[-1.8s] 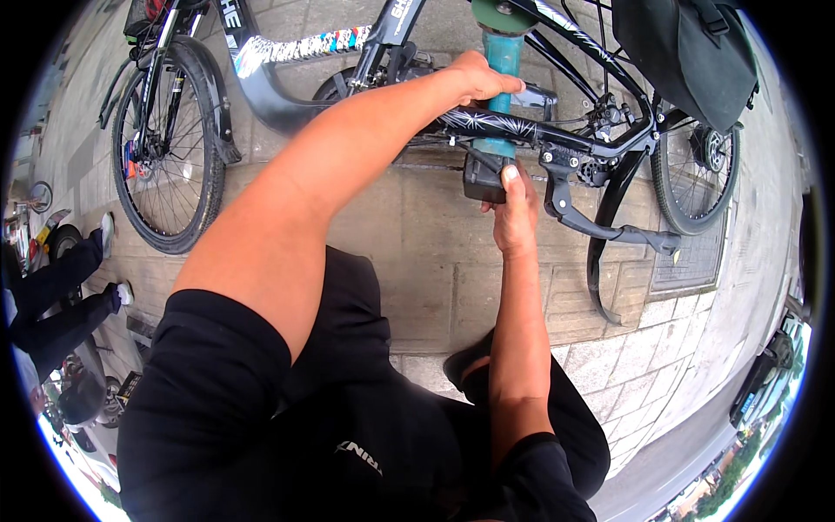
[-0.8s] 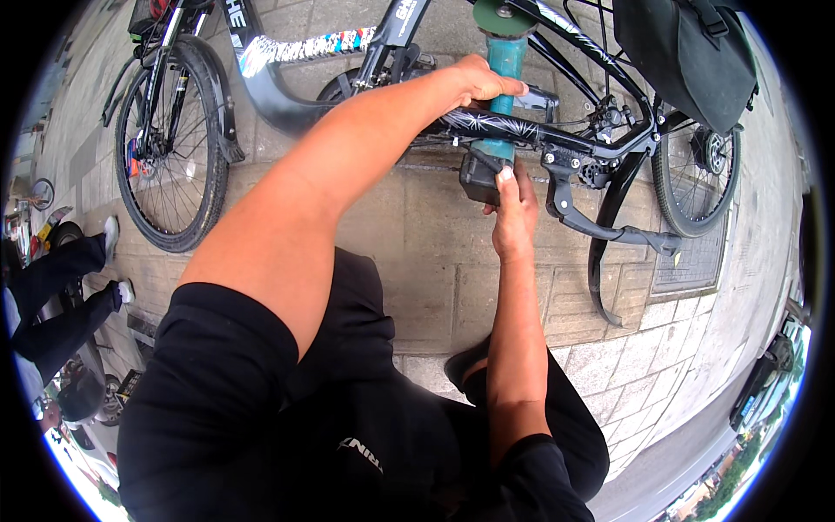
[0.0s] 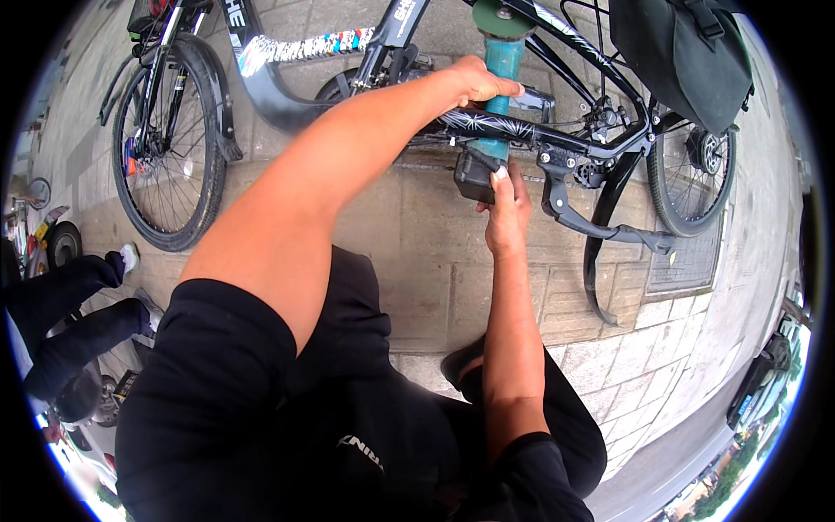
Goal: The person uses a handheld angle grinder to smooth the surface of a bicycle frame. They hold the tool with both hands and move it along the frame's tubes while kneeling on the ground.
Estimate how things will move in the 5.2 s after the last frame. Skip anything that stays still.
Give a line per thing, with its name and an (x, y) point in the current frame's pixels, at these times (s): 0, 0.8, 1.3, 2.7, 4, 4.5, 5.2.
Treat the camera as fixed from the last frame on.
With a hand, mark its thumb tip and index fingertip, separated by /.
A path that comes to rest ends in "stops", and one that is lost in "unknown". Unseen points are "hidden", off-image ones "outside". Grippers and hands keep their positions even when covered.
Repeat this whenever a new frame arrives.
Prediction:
right hand: (500, 170)/(502, 156) (508, 172)/(508, 154) (503, 170)/(505, 153) (500, 172)/(508, 155) (509, 173)/(510, 154) (516, 174)/(503, 163) (524, 175)/(505, 166)

